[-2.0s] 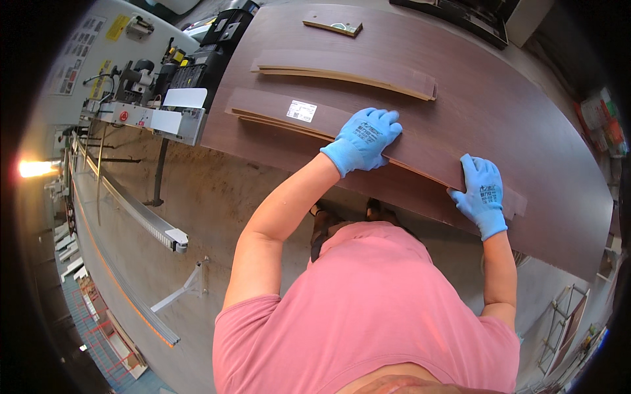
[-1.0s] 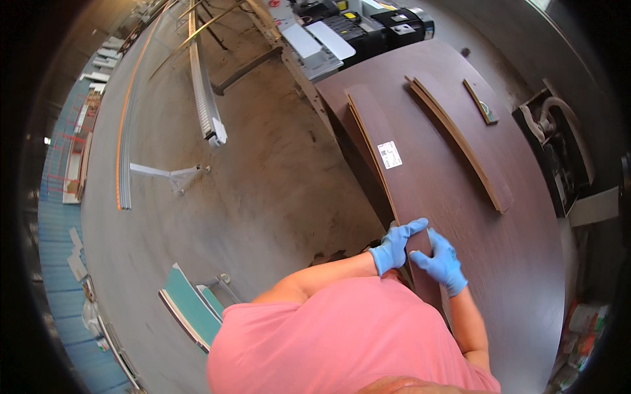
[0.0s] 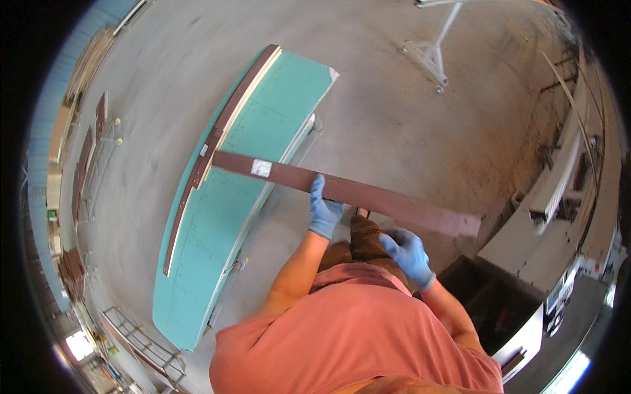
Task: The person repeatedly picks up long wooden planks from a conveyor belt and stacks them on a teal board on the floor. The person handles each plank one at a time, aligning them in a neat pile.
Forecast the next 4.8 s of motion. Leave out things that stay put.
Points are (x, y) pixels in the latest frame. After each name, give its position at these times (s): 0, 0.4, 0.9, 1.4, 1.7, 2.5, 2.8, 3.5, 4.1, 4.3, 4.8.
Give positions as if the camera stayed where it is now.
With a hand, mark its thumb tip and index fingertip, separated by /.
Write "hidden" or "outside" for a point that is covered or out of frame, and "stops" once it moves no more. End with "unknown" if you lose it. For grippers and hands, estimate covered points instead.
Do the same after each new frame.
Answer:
bundle of short brown planks with white label: (345, 191) (284, 118) (257, 108) (255, 107) (251, 73) stops
brown plank with drilled holes: hidden hidden hidden hidden hidden (568, 175) (566, 184) (557, 304) (466, 379) (462, 380) (479, 375)
left hand: (317, 179)/(329, 175) (255, 133)/(264, 127) (236, 121)/(245, 118) (238, 122)/(256, 123) (231, 120)/(256, 122) (470, 150)/(467, 139) (497, 165)/(496, 152) (548, 251)/(563, 260) (469, 371)/(472, 379) (463, 373)/(467, 377) (509, 350)/(520, 351)
right hand: (378, 238)/(384, 230) (290, 100)/(294, 109) (261, 92)/(269, 102) (259, 85)/(274, 95) (266, 83)/(278, 91) (559, 213)/(572, 215) (557, 206)/(564, 203) (510, 317)/(516, 328) outside outside (469, 366)/(472, 375)

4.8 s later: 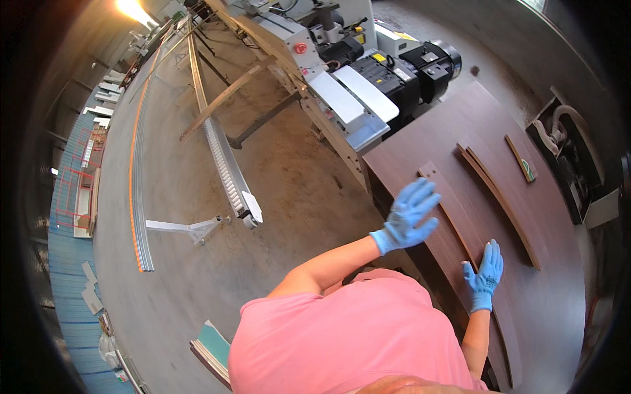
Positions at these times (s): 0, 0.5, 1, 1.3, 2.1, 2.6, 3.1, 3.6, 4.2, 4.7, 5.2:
brown plank with drilled holes: (475, 258) (477, 253) (482, 254) (483, 259) (480, 273) (480, 276) (484, 278) (478, 273) (393, 306) (293, 357) (250, 387)
brown plank with drilled holes and white label: (225, 96) (225, 96) (238, 120) (250, 129) (400, 226) (490, 270) (495, 272) (480, 271) (371, 324) (265, 381) outside
left hand: (432, 221)/(436, 196) (281, 163)/(267, 144) (254, 136)/(241, 117) (262, 143)/(257, 129) (362, 223)/(385, 203) (474, 286)/(491, 277) (477, 281)/(491, 275) (476, 281)/(488, 269) (385, 311)/(387, 296) (298, 365)/(283, 350) outside/(248, 391)
right hand: (464, 262)/(489, 245) (470, 250)/(488, 239) (476, 256)/(490, 240) (474, 258)/(489, 243) (421, 259)/(442, 230) (486, 324)/(507, 314) (488, 319)/(507, 307) (491, 317)/(506, 306) (443, 317)/(450, 303) (322, 340)/(311, 333) (247, 373)/(236, 370)

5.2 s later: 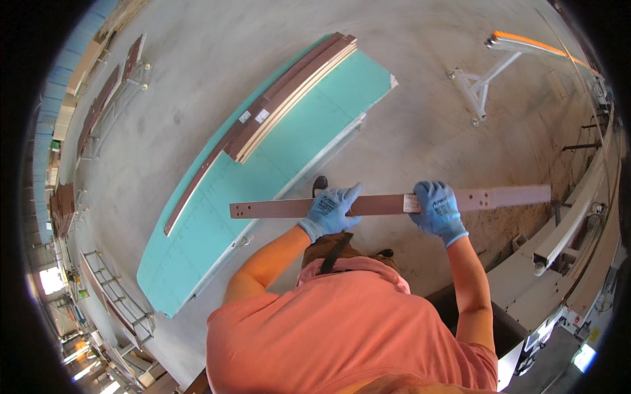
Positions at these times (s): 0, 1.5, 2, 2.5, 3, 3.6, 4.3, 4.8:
brown plank with drilled holes: (385, 206) (293, 79) (293, 79) (293, 79) (293, 79) (293, 79) hidden hidden
brown plank with drilled holes and white label: (380, 205) (270, 71) (265, 86) (274, 74) (283, 70) (300, 64) hidden hidden
left hand: (358, 217)/(359, 183) (252, 114)/(247, 104) (246, 127)/(240, 118) (278, 90)/(270, 86) (277, 86)/(275, 81) (312, 99)/(313, 93) (454, 194)/(457, 181) (506, 148)/(500, 141)
right hand: (414, 209)/(419, 193) (301, 62)/(302, 52) (289, 66)/(300, 66) (310, 47)/(315, 37) (317, 50)/(320, 39) (399, 197)/(412, 197) (486, 272)/(494, 272) (542, 255)/(550, 256)

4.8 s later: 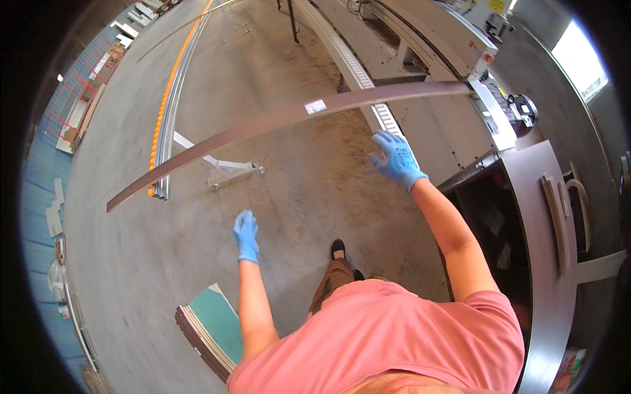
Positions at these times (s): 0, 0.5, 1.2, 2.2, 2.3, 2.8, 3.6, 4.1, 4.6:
long brown plank with white label: (281, 116) (257, 132) (380, 217) (348, 311) (359, 314) (383, 283) (432, 212) (447, 210) (396, 221)
left hand: (247, 214)/(244, 211) (214, 163)/(221, 159) (195, 234)/(207, 223) (262, 276)/(271, 264) (268, 274)/(276, 261) (292, 227)/(301, 218) (280, 193)/(297, 191) (274, 191)/(289, 191) (269, 196)/(284, 197)
right hand: (370, 157)/(372, 139) (357, 133)/(355, 112) (387, 214)/(393, 189) (433, 261)/(436, 235) (439, 267)/(443, 242) (455, 256)/(464, 231) (444, 229)/(451, 207) (431, 240)/(437, 223) (474, 204)/(486, 189)

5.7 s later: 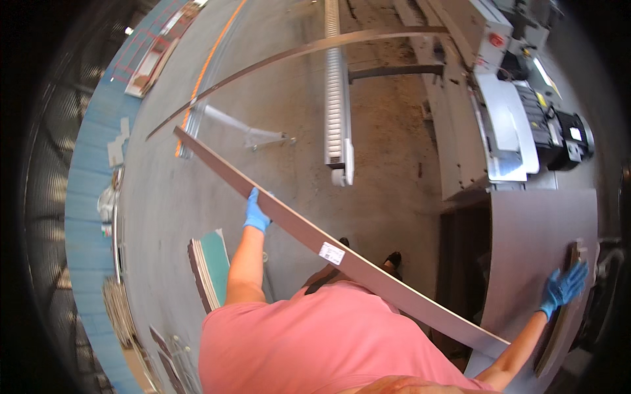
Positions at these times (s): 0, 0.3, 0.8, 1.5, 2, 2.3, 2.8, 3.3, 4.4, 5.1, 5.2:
long brown plank with white label: (311, 237) (298, 221) (254, 198) (284, 217) (295, 222) (327, 230) (337, 235) (271, 216) (259, 216) (222, 272) (214, 285)
long brown plank with fittings and label: (291, 53) (291, 53) (266, 100) (286, 140) (298, 217) (333, 246) (350, 244) (274, 204) (259, 210) (224, 266) (215, 280)
stack of short brown strips: (564, 310) (571, 297) (571, 297) (571, 297) (571, 297) (571, 297) (571, 297) (571, 297) (571, 297) hidden hidden
left hand: (252, 190)/(263, 194) (261, 194)/(273, 195) (277, 210)/(288, 212) (275, 207)/(289, 208) (243, 197)/(276, 192) (252, 188)/(279, 189) (252, 188)/(276, 187) (246, 201)/(270, 192) (230, 197)/(248, 182) (187, 254)/(195, 239) (181, 273)/(188, 258)
right hand: (562, 270)/(581, 260) (430, 157)/(434, 131) (327, 98)/(321, 73) (297, 153)/(313, 143) (316, 245)/(337, 234) (324, 257)/(341, 241) (344, 253)/(358, 237) (372, 272)/(383, 246) (372, 293)/(382, 269) (322, 307)/(322, 285) (306, 309)/(301, 288)

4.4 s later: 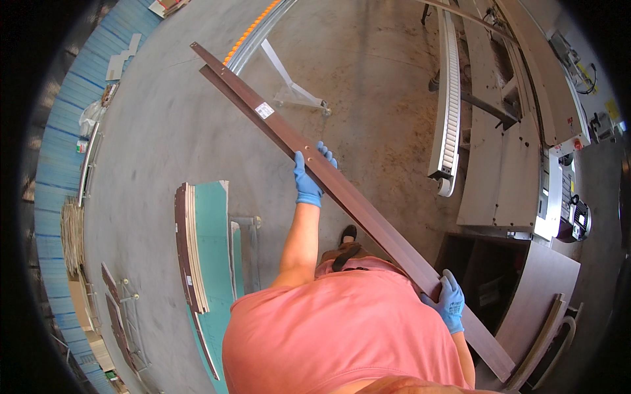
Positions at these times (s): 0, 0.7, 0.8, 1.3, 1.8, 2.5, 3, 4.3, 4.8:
long brown plank with white label: (330, 189) (264, 246) (243, 260) (234, 318) (232, 301) (223, 285) (222, 277) (218, 270) hidden
long brown plank with fittings and label: (337, 183) (232, 271) (214, 281) (207, 318) (208, 301) (206, 286) (199, 279) (198, 271) (210, 260)
left hand: (292, 152)/(320, 143) (209, 210)/(222, 190) (189, 231)/(200, 212) (192, 337)/(196, 333) (231, 362)/(232, 358) (232, 352)/(235, 350) (232, 359)/(233, 356) (231, 340)/(225, 341) (230, 325)/(218, 324)
right hand: (424, 297)/(442, 277) (385, 306)/(394, 284) (367, 306)/(370, 284) (251, 308)/(237, 292) (221, 288)/(211, 285) (213, 277)/(203, 274) (213, 234)/(218, 232) (208, 240)/(215, 239) (235, 219)/(241, 206)

